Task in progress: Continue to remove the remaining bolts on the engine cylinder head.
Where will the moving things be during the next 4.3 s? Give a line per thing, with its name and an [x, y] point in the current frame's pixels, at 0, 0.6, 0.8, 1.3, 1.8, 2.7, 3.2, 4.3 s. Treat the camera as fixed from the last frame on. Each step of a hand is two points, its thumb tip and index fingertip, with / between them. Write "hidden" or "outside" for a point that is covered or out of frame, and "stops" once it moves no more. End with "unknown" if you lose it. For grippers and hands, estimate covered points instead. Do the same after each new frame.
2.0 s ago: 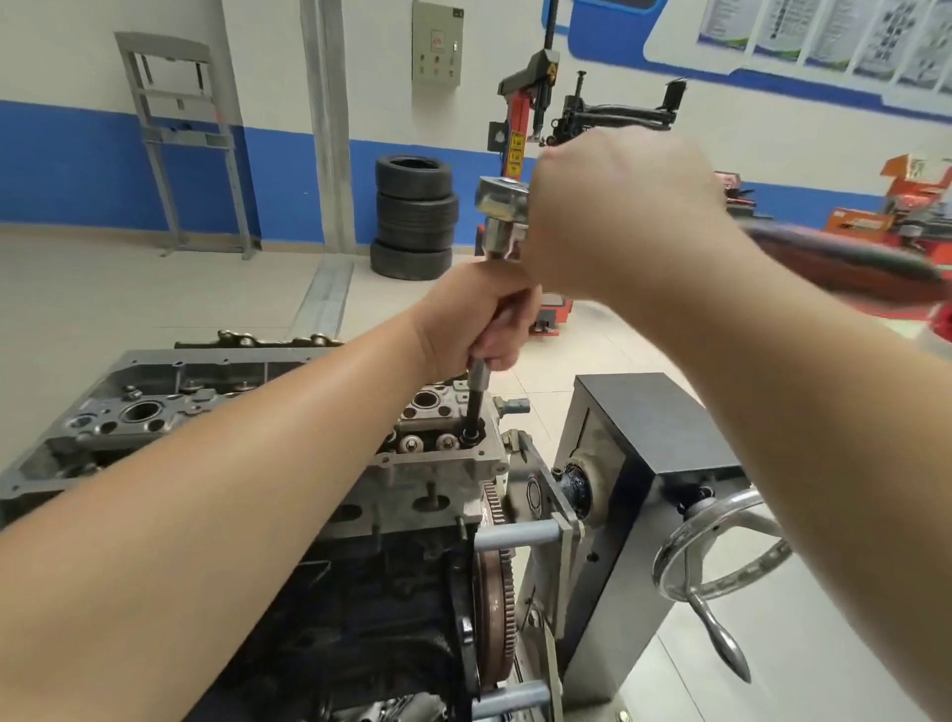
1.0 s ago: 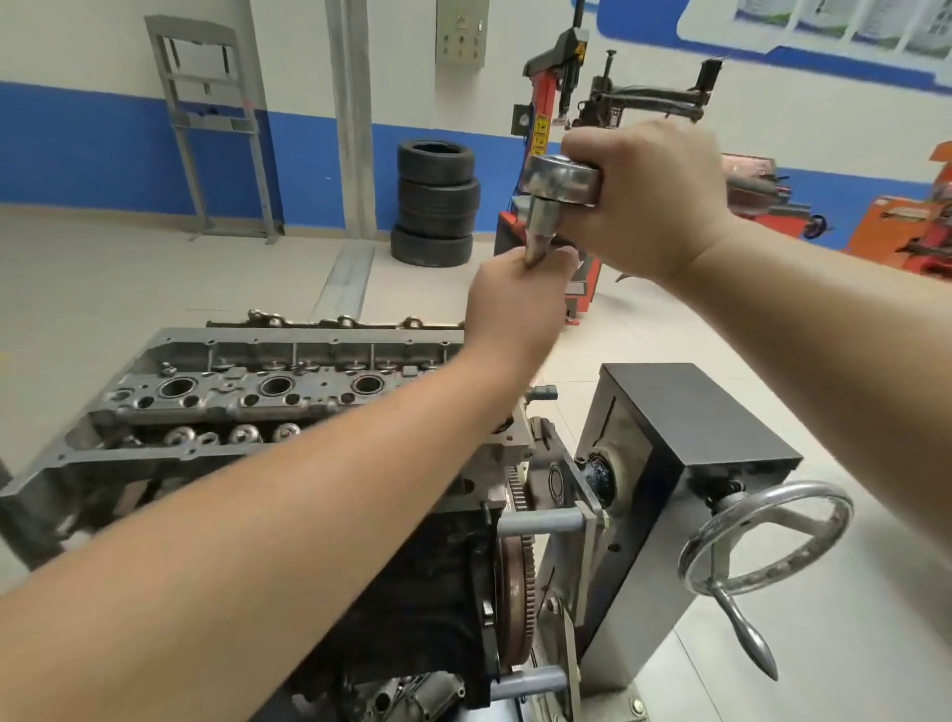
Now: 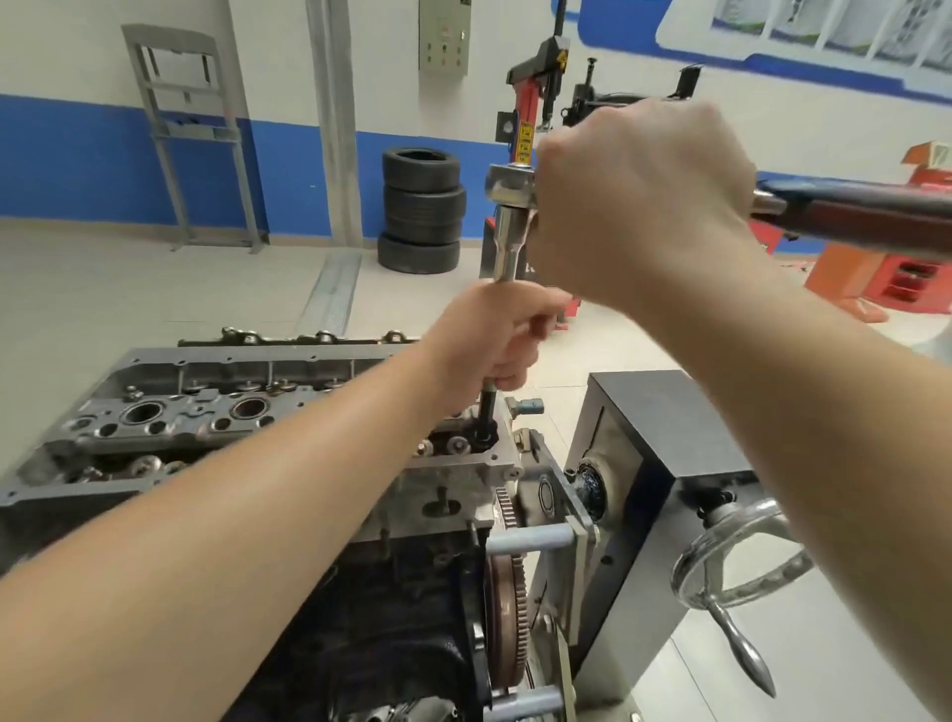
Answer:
ratchet wrench with extension bar and red-black grip: [516, 186] [513, 188] [545, 194] [512, 189] [546, 195] [554, 194] hidden hidden
long dark cylinder head bolt: [394, 439] [394, 439] [394, 439] hidden hidden [380, 417] outside outside
left hand: [563, 312]/[538, 334] [563, 325]/[544, 349] [540, 282]/[530, 340] [539, 301]/[528, 336] [434, 420]/[428, 408] [390, 371]/[408, 360] outside outside
right hand: [586, 190]/[595, 195] [589, 197]/[588, 207] [548, 184]/[566, 187] [558, 190]/[562, 182] [583, 236]/[546, 153] [398, 416]/[398, 361] outside outside

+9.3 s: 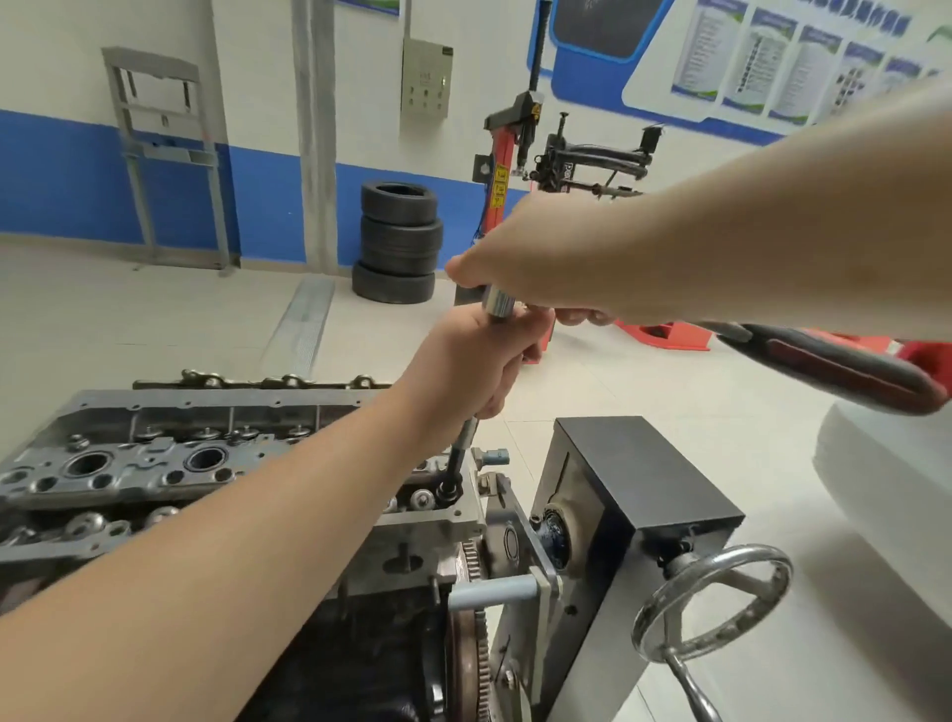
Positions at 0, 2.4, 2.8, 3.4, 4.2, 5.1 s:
ratchet wrench with extension bar and red-black grip: [498, 298] [483, 257] [511, 272] [474, 261] [461, 261] [484, 272]
long dark cylinder head bolt: [448, 493] [445, 489] [445, 489] [446, 485] [438, 493] [408, 537]
left hand: [542, 322]/[529, 358] [554, 195]/[538, 268] unknown
right hand: [461, 260]/[509, 280] [432, 301]/[451, 347] [444, 310]/[474, 365] [420, 310]/[450, 347] [419, 312]/[435, 368] [449, 318]/[450, 355]

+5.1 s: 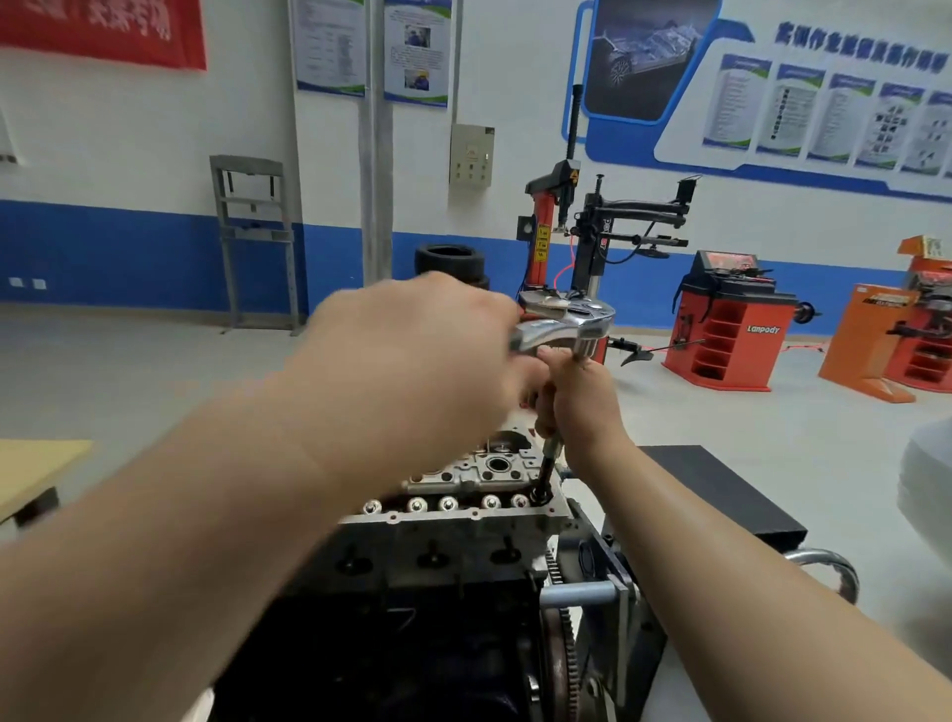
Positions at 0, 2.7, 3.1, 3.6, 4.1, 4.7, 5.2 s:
ratchet wrench with extension bar and red-black grip: [577, 325] [554, 321] [553, 313] [545, 312] [562, 315] [568, 314] [568, 310]
left hand: [540, 349]/[495, 345] [404, 263]/[362, 328] [446, 243]/[458, 279] [512, 260]/[487, 319] [590, 320]/[549, 306] [599, 320]/[551, 298] [596, 321]/[556, 291]
right hand: [541, 358]/[546, 383] [525, 365]/[540, 390] [532, 359]/[548, 391] [508, 364]/[546, 384] [532, 371]/[531, 415] [526, 363]/[542, 409] [511, 398]/[530, 389]

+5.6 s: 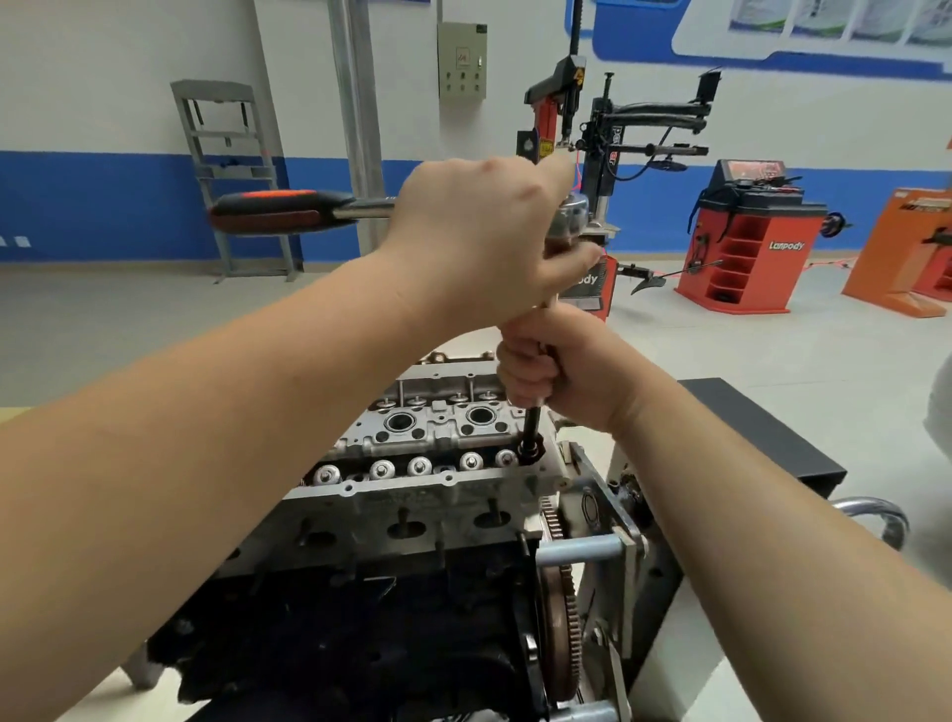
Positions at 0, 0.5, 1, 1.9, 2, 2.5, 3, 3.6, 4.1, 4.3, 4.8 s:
ratchet wrench with extension bar and red-black grip: [567, 217] [548, 215] [570, 218] [558, 211] [565, 212] [561, 206] [565, 206] [457, 176] [380, 174] [368, 174] [363, 178]
left hand: [599, 230]/[537, 195] [592, 226]/[520, 194] [604, 228]/[533, 198] [584, 216]/[530, 179] [593, 217]/[536, 190] [587, 206]/[533, 186] [593, 206]/[540, 184] [481, 170]/[439, 161] [420, 164]/[379, 184] [412, 163]/[369, 191] [406, 166]/[364, 190]
right hand: [495, 327]/[541, 345] [493, 316]/[542, 339] [507, 320]/[516, 348] [513, 304]/[514, 324] [498, 318]/[507, 331] [504, 346]/[522, 332] [488, 323]/[532, 347] [513, 447]/[500, 445] [522, 429]/[522, 423] [533, 426]/[526, 414] [521, 440]/[526, 446]

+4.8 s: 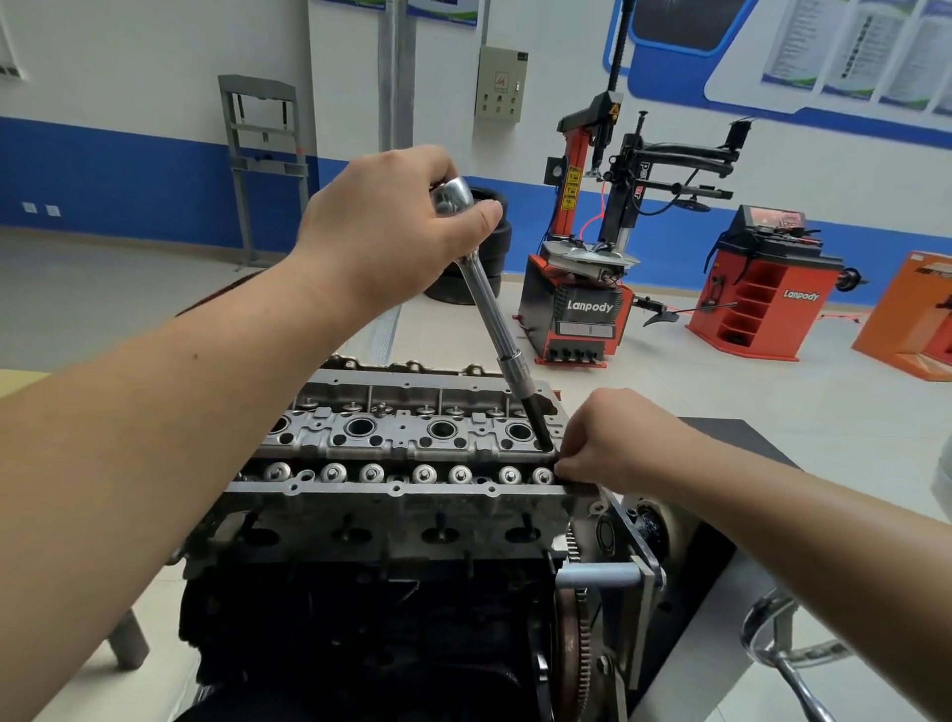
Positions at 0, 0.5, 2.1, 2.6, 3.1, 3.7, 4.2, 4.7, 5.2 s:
ratchet wrench with extension bar and red-black grip: [454, 199] [571, 236] [601, 302] [607, 348] [656, 239] [642, 246] [437, 225] [447, 229] [613, 237]
left hand: [497, 193]/[452, 210] [613, 235]/[563, 223] [661, 207]/[598, 226] [685, 236]/[628, 227] [615, 258]/[554, 250] [665, 261]/[614, 235] [669, 268]/[610, 230] [676, 287]/[621, 232] [630, 264]/[595, 228]
right hand: [557, 460]/[562, 466] [556, 406]/[570, 400] [622, 284]/[583, 317] [593, 301]/[597, 329] [570, 317]/[604, 347] [556, 338]/[603, 364] [552, 337]/[594, 364] [554, 352]/[594, 370] [537, 464]/[552, 438]

